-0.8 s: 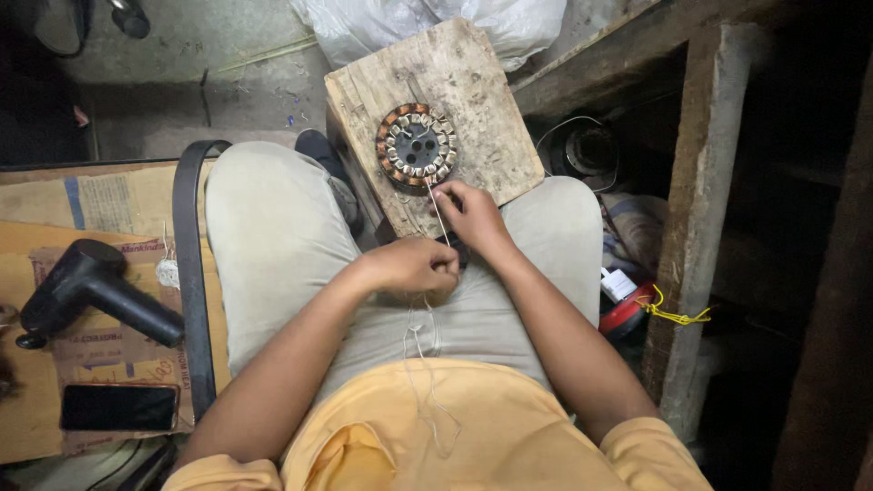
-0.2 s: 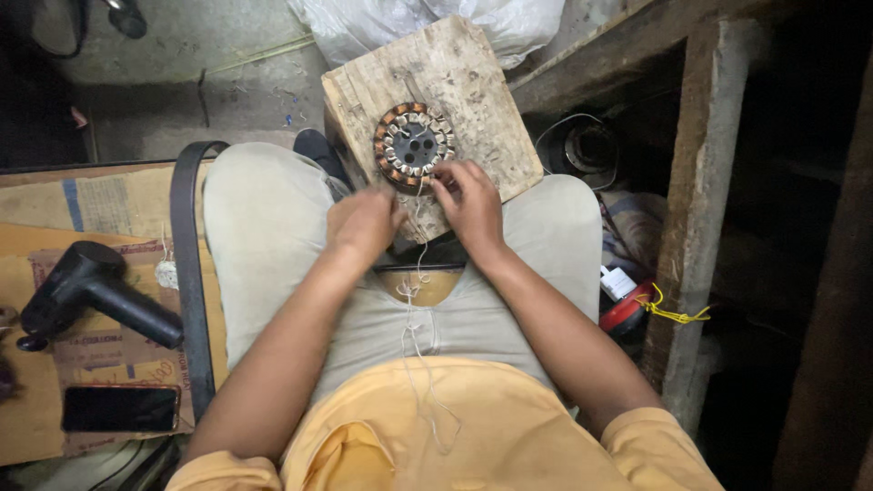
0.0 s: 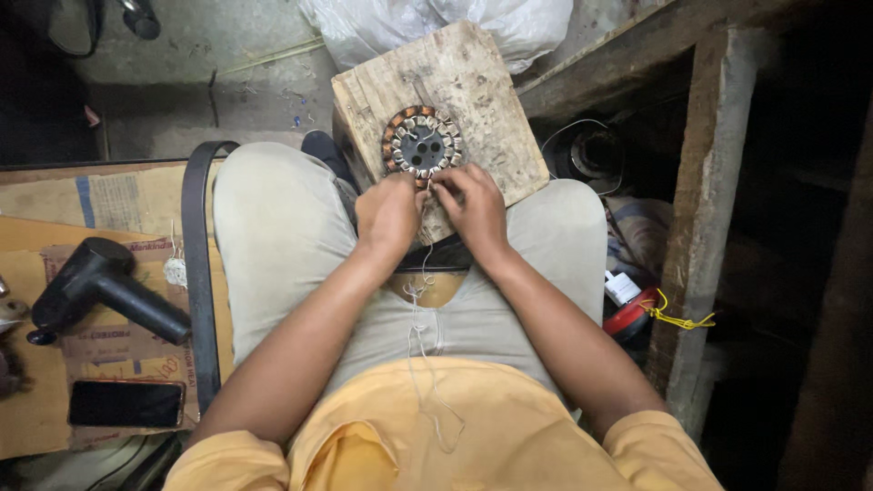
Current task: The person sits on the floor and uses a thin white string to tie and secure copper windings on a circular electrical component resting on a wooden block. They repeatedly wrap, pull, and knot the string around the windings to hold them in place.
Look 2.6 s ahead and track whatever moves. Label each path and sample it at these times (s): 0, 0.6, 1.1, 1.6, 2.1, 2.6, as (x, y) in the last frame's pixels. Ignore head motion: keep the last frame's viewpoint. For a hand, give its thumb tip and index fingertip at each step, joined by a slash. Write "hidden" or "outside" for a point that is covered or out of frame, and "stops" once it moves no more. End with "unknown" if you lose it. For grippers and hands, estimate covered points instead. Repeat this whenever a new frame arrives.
left hand: (426, 195)/(414, 190) (436, 197)/(430, 193) (433, 206)/(428, 202) (434, 204)/(426, 201) (435, 212)/(427, 211) (435, 218)/(428, 219)
right hand: (435, 188)/(437, 178) (442, 191)/(440, 177) (441, 192)/(439, 178) (438, 191)/(436, 178) (437, 196)/(452, 187) (436, 206)/(438, 209)

